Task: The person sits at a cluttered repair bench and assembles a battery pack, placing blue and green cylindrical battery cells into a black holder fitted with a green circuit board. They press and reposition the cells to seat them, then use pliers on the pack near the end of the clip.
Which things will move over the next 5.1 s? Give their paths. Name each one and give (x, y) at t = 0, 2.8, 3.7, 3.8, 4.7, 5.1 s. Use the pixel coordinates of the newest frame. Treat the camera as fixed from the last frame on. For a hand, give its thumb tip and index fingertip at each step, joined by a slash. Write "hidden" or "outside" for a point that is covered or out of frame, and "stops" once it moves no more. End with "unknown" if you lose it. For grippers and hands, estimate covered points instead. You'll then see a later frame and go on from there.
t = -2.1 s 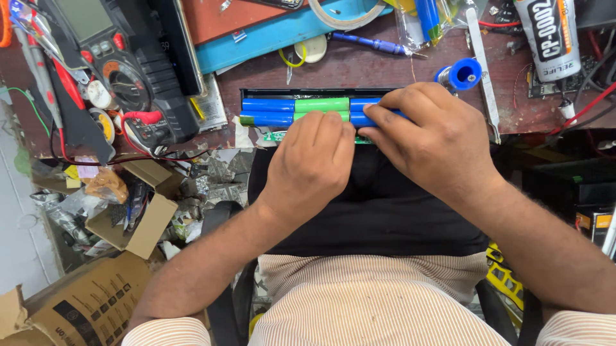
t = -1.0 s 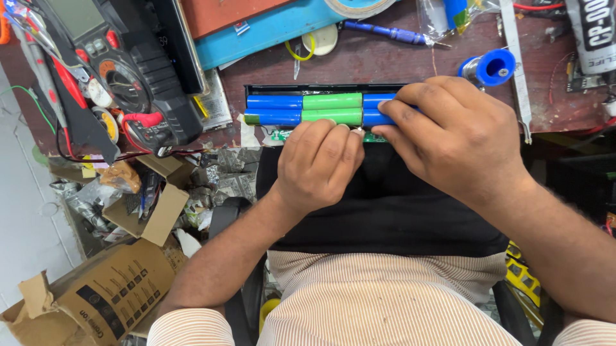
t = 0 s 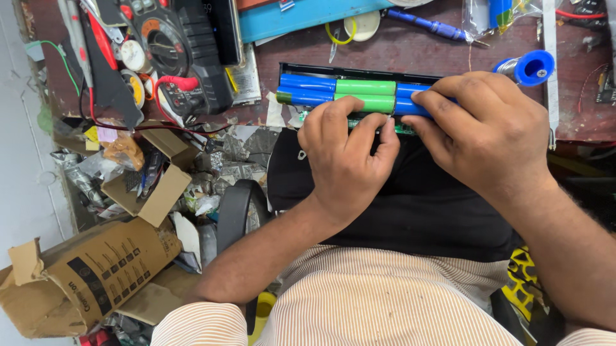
blue-handled cutting pliers: hidden hidden (508, 97) (487, 90) (455, 87) (450, 92)
left hand: (389, 124)/(381, 118) (391, 134)/(391, 120) (422, 170)/(395, 142) (403, 158)/(373, 127) (390, 132)/(383, 122) (396, 136)/(383, 123)
right hand: (411, 117)/(424, 96) outside outside/(486, 50) (588, 30)/(464, 40) (530, 51)/(429, 84) (515, 62)/(422, 92)

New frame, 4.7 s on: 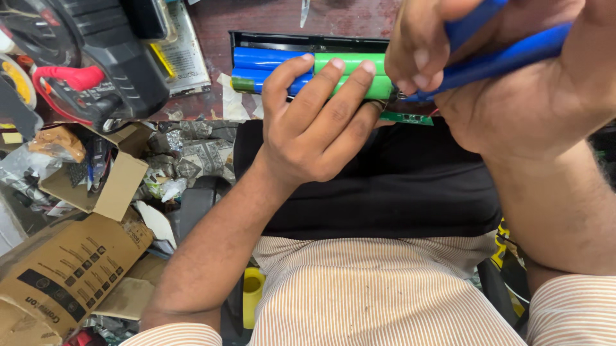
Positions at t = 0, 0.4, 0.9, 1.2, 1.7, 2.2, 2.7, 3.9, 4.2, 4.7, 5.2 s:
blue-handled cutting pliers: (476, 56) (470, 66) (490, 80) (509, 81) (519, 103) (544, 64) (482, 78) (511, 89) (514, 87) (482, 83) (499, 65)
battery pack of blue and green cells in black holder: (351, 76) (352, 74) (358, 73) (364, 72) (369, 64) (372, 63) (374, 62) (375, 59) (376, 58) (378, 56) (380, 56)
left hand: (378, 111)/(368, 98) (386, 115)/(369, 99) (377, 114)/(371, 100) (372, 111)/(371, 99) (374, 105)/(368, 93) (374, 101)/(374, 91) (373, 97)/(373, 92) (371, 98)/(370, 93) (370, 98)/(371, 93) (375, 98)/(372, 95) (378, 98)/(375, 92)
right hand: outside/(431, 49) (598, 22)/(424, 62) (567, 38)/(457, 101) (563, 62)/(472, 94) (522, 120)/(481, 133) (564, 57)/(502, 72) (538, 73)/(449, 74) (493, 57)/(463, 75) (505, 76)/(476, 89) (514, 68)/(484, 82) (518, 54)/(494, 71)

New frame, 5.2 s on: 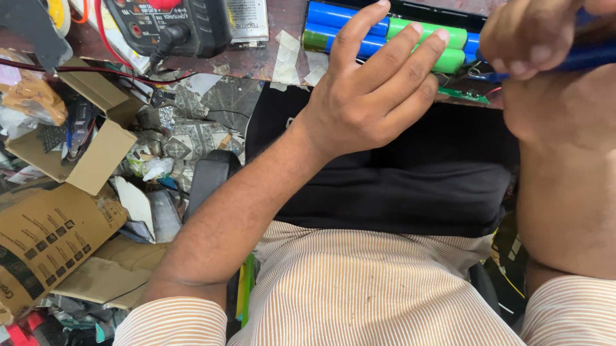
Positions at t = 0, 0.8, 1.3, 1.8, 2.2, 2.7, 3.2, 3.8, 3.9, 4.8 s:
blue-handled cutting pliers: (558, 60) (593, 86) (574, 77) (555, 68) (559, 61) (575, 63) (519, 48) (495, 51) (493, 51) (498, 48)
battery pack of blue and green cells in black holder: (425, 45) (426, 46) (428, 46) (428, 46) (426, 46) (427, 47) (408, 50) stops
left hand: (417, 86)/(415, 81) (414, 85)/(414, 80) (417, 85)/(417, 80) (417, 84)/(417, 81) (414, 86)/(414, 81) (431, 100)/(424, 79) (428, 85)/(439, 64) (425, 86)/(430, 65) (423, 88)/(428, 65) (436, 86)/(433, 67)
right hand: (588, 47)/(547, 67) (523, 72)/(522, 85) (541, 53)/(536, 59) (528, 50)/(528, 41) (521, 55)/(524, 35) (527, 77)/(537, 46) (482, 66)/(492, 47) (473, 61)/(477, 50) stops

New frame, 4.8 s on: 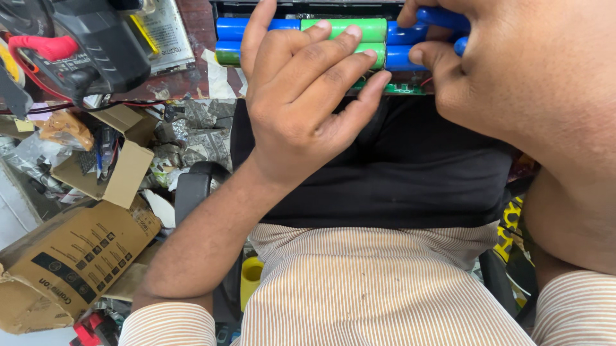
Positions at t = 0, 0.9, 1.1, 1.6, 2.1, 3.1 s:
left hand: (382, 78)/(370, 59) (368, 74)/(372, 58) (369, 76)/(370, 58) (363, 83)/(368, 64) (367, 72)/(365, 55) (350, 81)/(358, 68)
right hand: (425, 43)/(423, 28) (427, 42)/(422, 27) (424, 40)/(420, 26) (420, 39)/(420, 20) (420, 43)/(418, 13) (422, 39)/(420, 13)

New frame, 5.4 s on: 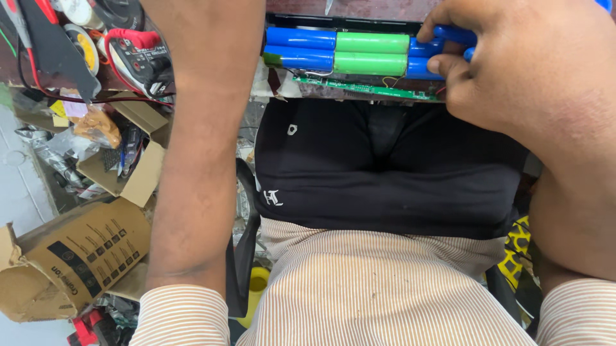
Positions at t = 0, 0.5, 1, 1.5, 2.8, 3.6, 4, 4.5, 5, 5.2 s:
blue-handled cutting pliers: (460, 38) (460, 37) (520, 50) (491, 55) (468, 118) (500, 108) (508, 85) (504, 100) (506, 109) (504, 111)
battery pack of blue and green cells in black holder: (372, 54) (371, 54) (370, 54) (380, 52) (392, 50) (399, 51) stops
right hand: (439, 57)/(433, 33) (438, 58)/(432, 31) (472, 58)/(469, 21) outside/(497, 16) (524, 132)/(430, 108) (489, 113)/(469, 112) (513, 78)/(494, 74) (499, 111)/(481, 103) (494, 155)/(468, 114) (509, 149)/(474, 118)

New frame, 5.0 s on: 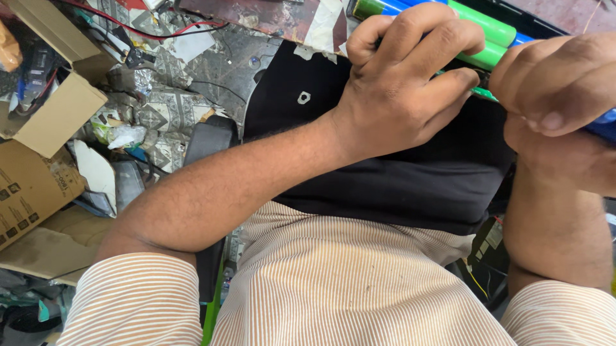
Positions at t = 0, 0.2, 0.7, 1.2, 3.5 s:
battery pack of blue and green cells in black holder: (477, 35) (478, 35) (479, 36) (469, 36) (458, 35)
left hand: (457, 86)/(462, 82) (455, 86)/(462, 82) (453, 89)/(467, 76) (469, 101)/(461, 82) (466, 75)/(481, 56)
right hand: (578, 168)/(546, 121) (598, 166)/(550, 127) (581, 128)/(558, 110) unknown

